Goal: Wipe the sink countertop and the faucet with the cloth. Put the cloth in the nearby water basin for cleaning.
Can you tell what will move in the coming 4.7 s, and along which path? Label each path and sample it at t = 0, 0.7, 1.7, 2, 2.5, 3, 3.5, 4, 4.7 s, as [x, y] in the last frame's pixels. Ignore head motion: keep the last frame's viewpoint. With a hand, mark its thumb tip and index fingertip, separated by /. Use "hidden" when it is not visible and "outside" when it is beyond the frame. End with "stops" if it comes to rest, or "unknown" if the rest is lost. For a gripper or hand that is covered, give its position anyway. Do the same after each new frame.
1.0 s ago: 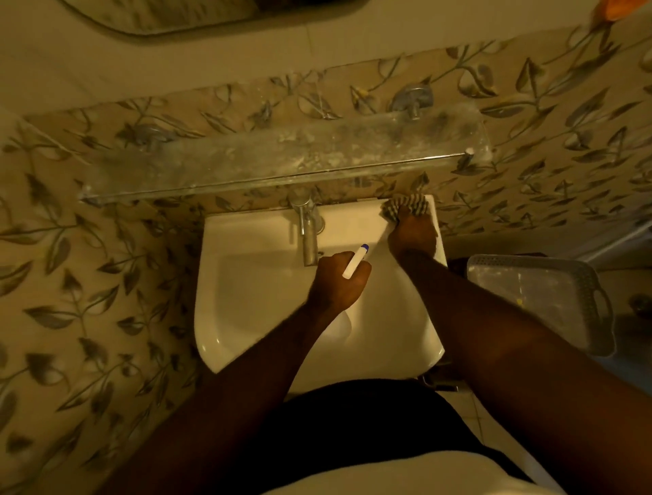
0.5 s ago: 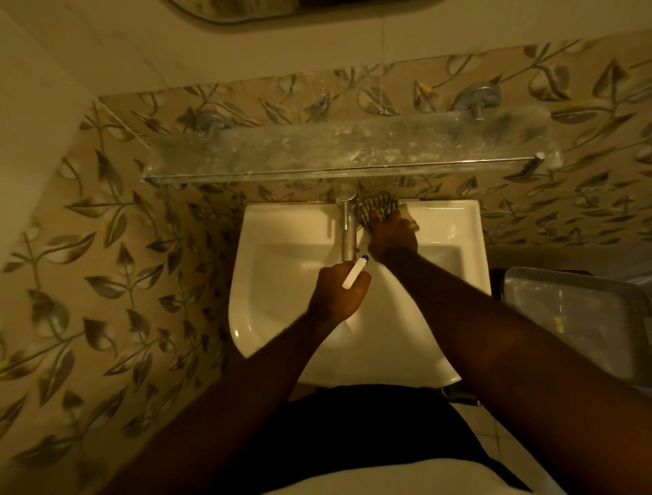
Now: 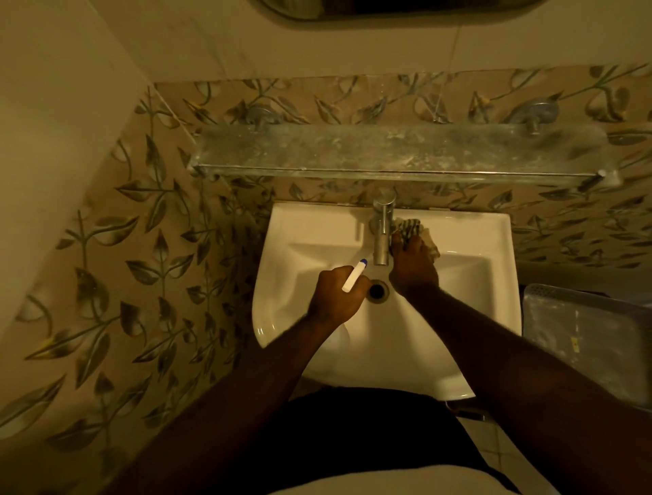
checkered cloth: [412, 234] [355, 219] [287, 220] [270, 259] [283, 284] [396, 293] [595, 323] outside [606, 342]
white spray bottle with blue nozzle: [350, 282] [304, 263] [222, 270] [215, 269] [231, 266] [341, 279] [535, 284] [647, 304] [576, 325]
left hand: [360, 277]/[355, 294] [314, 252]/[315, 262] [231, 256]/[235, 267] [227, 257]/[227, 268] [241, 255]/[247, 268] [358, 268]/[360, 275] [561, 269]/[552, 276] outside/[649, 307] [601, 329]/[573, 299]
right hand: [396, 265]/[399, 234] [340, 239]/[355, 222] [277, 239]/[279, 218] [270, 283]/[271, 280] [296, 285]/[284, 274] [405, 287]/[395, 275] [622, 320]/[595, 308] outside/[650, 361] [612, 349]/[617, 353]

